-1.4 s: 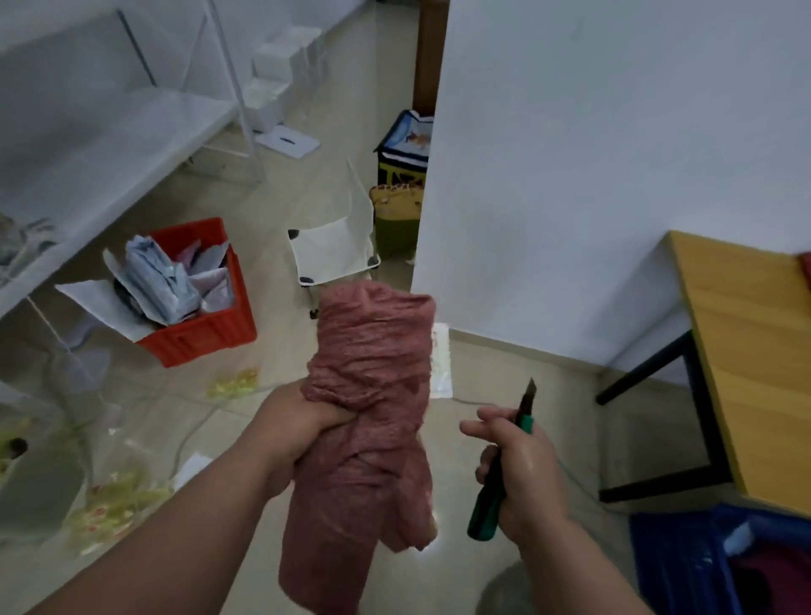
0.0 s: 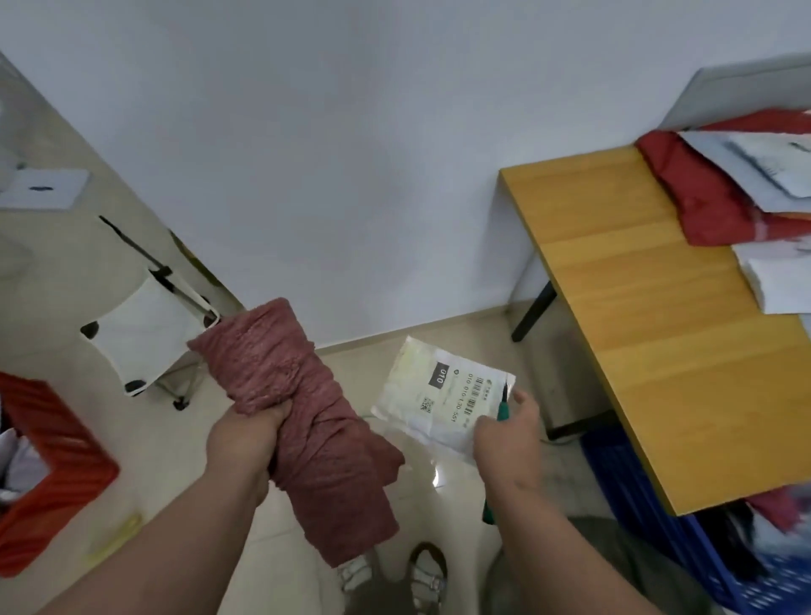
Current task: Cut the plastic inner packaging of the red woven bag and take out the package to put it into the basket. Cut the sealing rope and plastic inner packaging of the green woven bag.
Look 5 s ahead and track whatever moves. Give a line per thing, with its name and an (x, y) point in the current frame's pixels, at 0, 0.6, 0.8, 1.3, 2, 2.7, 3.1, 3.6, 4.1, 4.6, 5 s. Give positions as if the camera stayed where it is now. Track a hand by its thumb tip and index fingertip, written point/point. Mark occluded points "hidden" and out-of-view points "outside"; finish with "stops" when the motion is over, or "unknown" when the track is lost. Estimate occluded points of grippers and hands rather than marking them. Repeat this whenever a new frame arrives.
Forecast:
red woven bag: (308, 425) (328, 375) (336, 376) (345, 364) (331, 375) stops
green utility knife: (501, 437) (392, 389) (380, 389) (380, 383) (390, 384) (422, 494) outside outside outside outside outside
small white labeled package: (444, 396) (440, 390) (436, 403) (405, 411) (428, 412) (402, 479) (517, 572) (705, 528) (704, 437) stops
green woven bag: (621, 571) (621, 571) (621, 571) (621, 571) (621, 571) (621, 571) (621, 571) (621, 571) (621, 571) outside outside
left hand: (299, 392)/(282, 382) (295, 379)/(302, 367) (312, 380)/(318, 355) (337, 368)/(332, 362) (342, 390)/(336, 378) (372, 454)/(374, 452) outside outside outside outside outside
right hand: (486, 425)/(504, 392) (385, 371)/(384, 368) (374, 372)/(374, 374) (375, 372)/(374, 371) (387, 376)/(386, 372) (419, 465)/(415, 468) outside outside outside outside outside

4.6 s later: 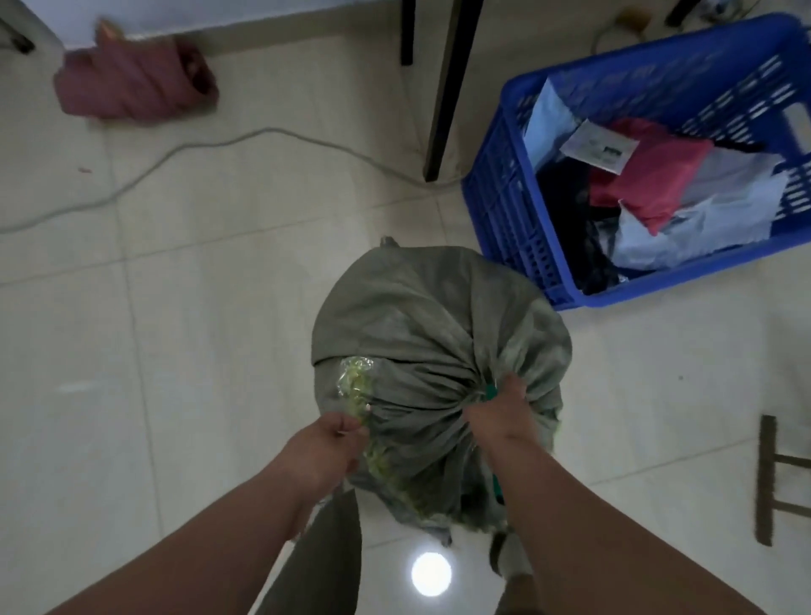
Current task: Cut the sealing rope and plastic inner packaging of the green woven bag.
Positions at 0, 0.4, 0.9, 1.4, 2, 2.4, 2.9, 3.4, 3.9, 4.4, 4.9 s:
green utility knife: (493, 437) (528, 430) (641, 544) outside outside outside outside outside outside outside outside
green woven bag: (437, 374) (438, 373) (474, 472) (622, 556) (730, 477) (676, 456) (654, 415) (658, 404) (653, 403) (645, 394) (628, 397)
thin white sealing tie: (494, 405) (494, 405) (569, 514) outside outside outside outside outside outside outside (790, 472)
left hand: (365, 430)/(367, 430) (491, 473)/(438, 411) (588, 567)/(561, 503) outside outside outside outside outside outside (794, 469)/outside (792, 479)/(795, 467)
right hand: (463, 399)/(501, 371) (491, 414)/(495, 405) (581, 514)/(592, 499) outside outside outside outside outside outside outside outside

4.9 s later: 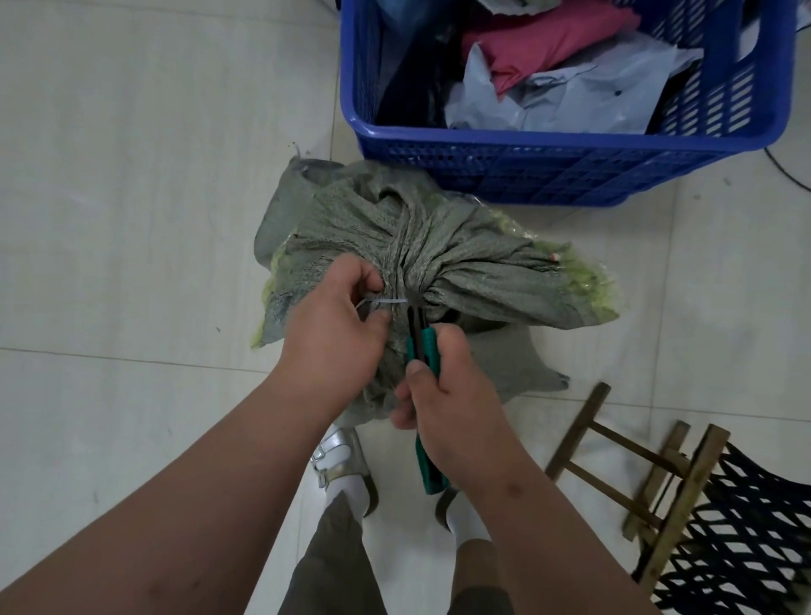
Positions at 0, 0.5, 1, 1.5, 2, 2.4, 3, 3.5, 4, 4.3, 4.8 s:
green utility knife: (424, 387) (408, 359) (398, 354) (389, 373) (396, 350) (439, 340) (541, 338) (572, 389) (592, 579) outside outside
green woven bag: (405, 273) (393, 276) (382, 285) (380, 288) (373, 287) (376, 280) (380, 277) (314, 285) (323, 330) (374, 401) outside
thin white sealing tie: (389, 301) (376, 315) (370, 331) (359, 336) (372, 328) (372, 336) (238, 333) hidden hidden hidden hidden
left hand: (387, 308)/(383, 287) (387, 318)/(379, 310) (378, 332)/(374, 332) (363, 337)/(361, 336) (366, 335)/(363, 331) (374, 338)/(369, 337) (199, 302)/(211, 307) (189, 198)/(136, 201) (384, 320)/(359, 332) (431, 463)/(498, 461) unknown
right hand: (412, 355)/(408, 342) (397, 372)/(399, 353) (394, 374)/(392, 342) (386, 389)/(399, 324) (394, 372)/(404, 310) (380, 332)/(420, 304) (506, 304)/(514, 272) (507, 396)/(486, 381) (526, 580)/(511, 593) (778, 358)/(712, 377) (536, 465)/(631, 436)

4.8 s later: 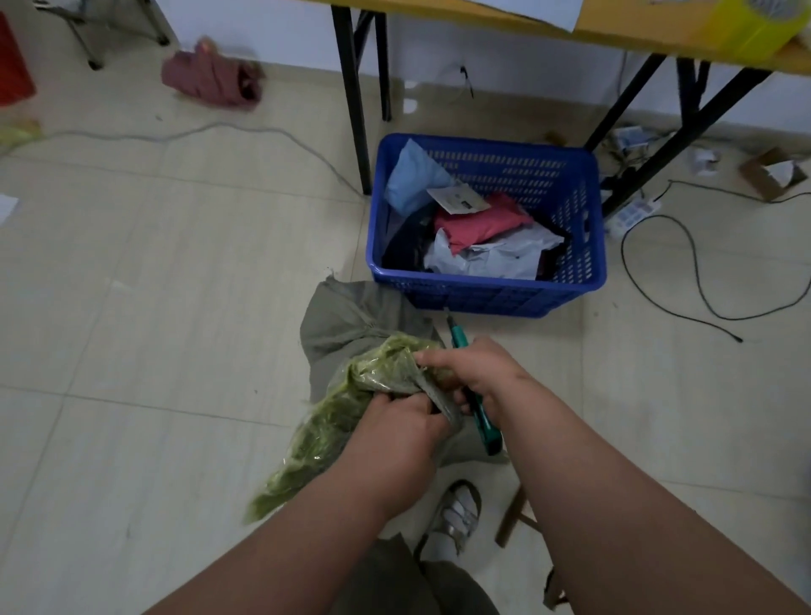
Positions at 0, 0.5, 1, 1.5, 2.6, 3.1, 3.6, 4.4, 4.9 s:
green utility knife: (471, 384) (473, 327) (472, 306) (527, 347) (477, 369) (458, 369) (435, 397) (443, 377) (427, 429)
green woven bag: (361, 380) (395, 391) (390, 380) (412, 402) (378, 437) (378, 445) (369, 464) (368, 467) (357, 465)
left hand: (440, 442)/(455, 440) (399, 403)/(391, 398) (355, 288)/(375, 270) (407, 336)/(408, 307) (359, 365)/(373, 353) (373, 351)/(368, 359) (363, 346)/(378, 346) (354, 337)/(353, 356) (337, 305)/(347, 329)
right hand: (411, 353)/(440, 365) (402, 296)/(427, 306) (400, 292)/(418, 287) (476, 305)/(471, 315) (425, 334)/(415, 322) (398, 352)/(414, 345) (360, 378)/(383, 363) (388, 352)/(404, 357) (399, 380)/(400, 397)

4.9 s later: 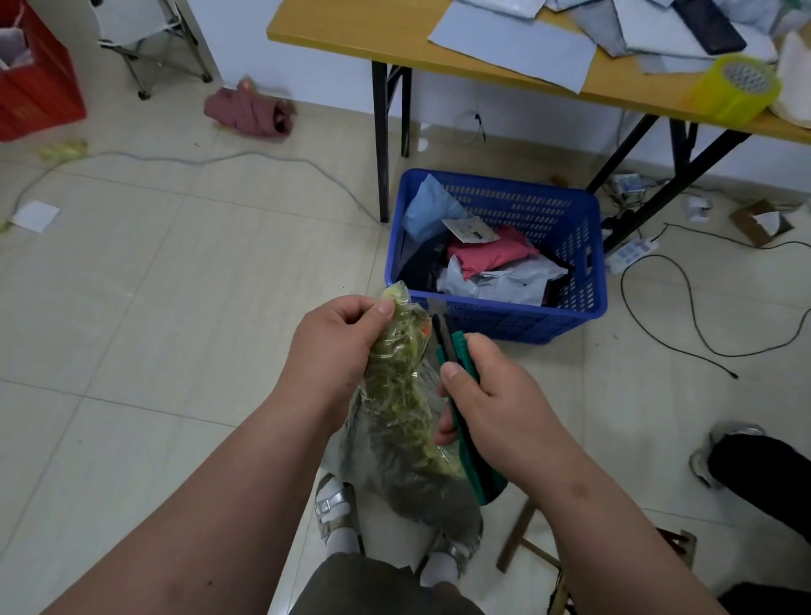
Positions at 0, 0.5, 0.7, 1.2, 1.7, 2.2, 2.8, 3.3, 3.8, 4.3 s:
green utility knife: (465, 399) (445, 360) (443, 350) (435, 361) (433, 373) (451, 386) (559, 300) (684, 223) (549, 312) (600, 257)
green woven bag: (403, 431) (405, 429) (403, 430) (406, 436) (410, 440) (423, 437) (517, 406) (499, 344) (466, 347) (487, 317)
left hand: (391, 299)/(398, 318) (395, 299)/(391, 317) (394, 293)/(386, 317) (401, 292)/(400, 310) (418, 277)/(421, 293) (415, 218)/(424, 240) outside unknown
right hand: (442, 359)/(443, 372) (429, 356)/(433, 365) (427, 348)/(433, 358) (428, 372)/(435, 381) (435, 386)/(429, 383) (457, 410)/(449, 407) (564, 315)/(580, 332) (612, 208)/(610, 170) (478, 298)/(484, 294) (544, 228)/(564, 255)

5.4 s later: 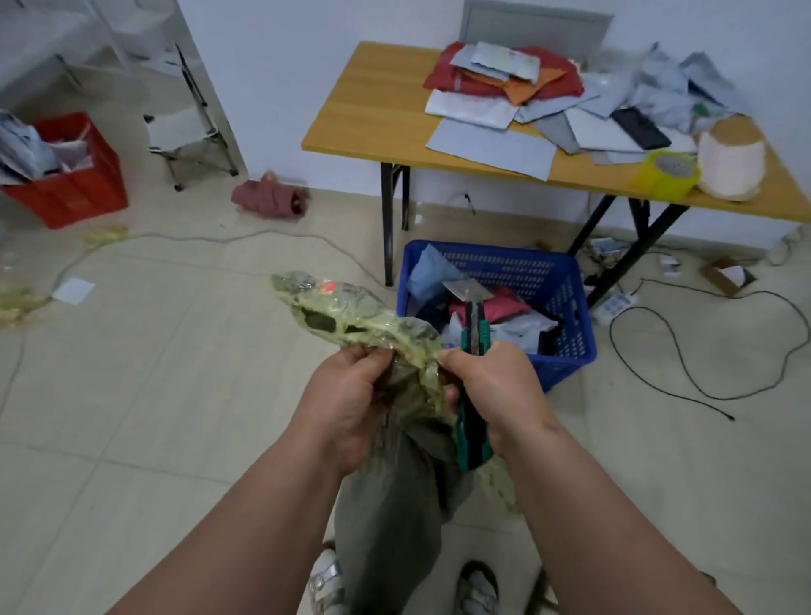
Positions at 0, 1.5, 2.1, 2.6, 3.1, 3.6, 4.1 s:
green utility knife: (474, 380) (374, 361) (378, 384) (396, 360) (364, 367) (382, 390) (383, 397)
green woven bag: (395, 437) (359, 443) (365, 432) (359, 417) (362, 430) (362, 422) (362, 435)
left hand: (392, 352)/(411, 348) (346, 332)/(327, 370) (325, 316)/(336, 318) (314, 317)/(323, 313) (325, 313)/(335, 307) (300, 328)/(319, 317) (313, 321)/(323, 316)
right hand: (443, 356)/(451, 360) (387, 373)/(378, 374) (387, 396)/(376, 393) (405, 372)/(392, 367) (375, 384)/(365, 381) (392, 403)/(380, 394) (389, 409)/(380, 405)

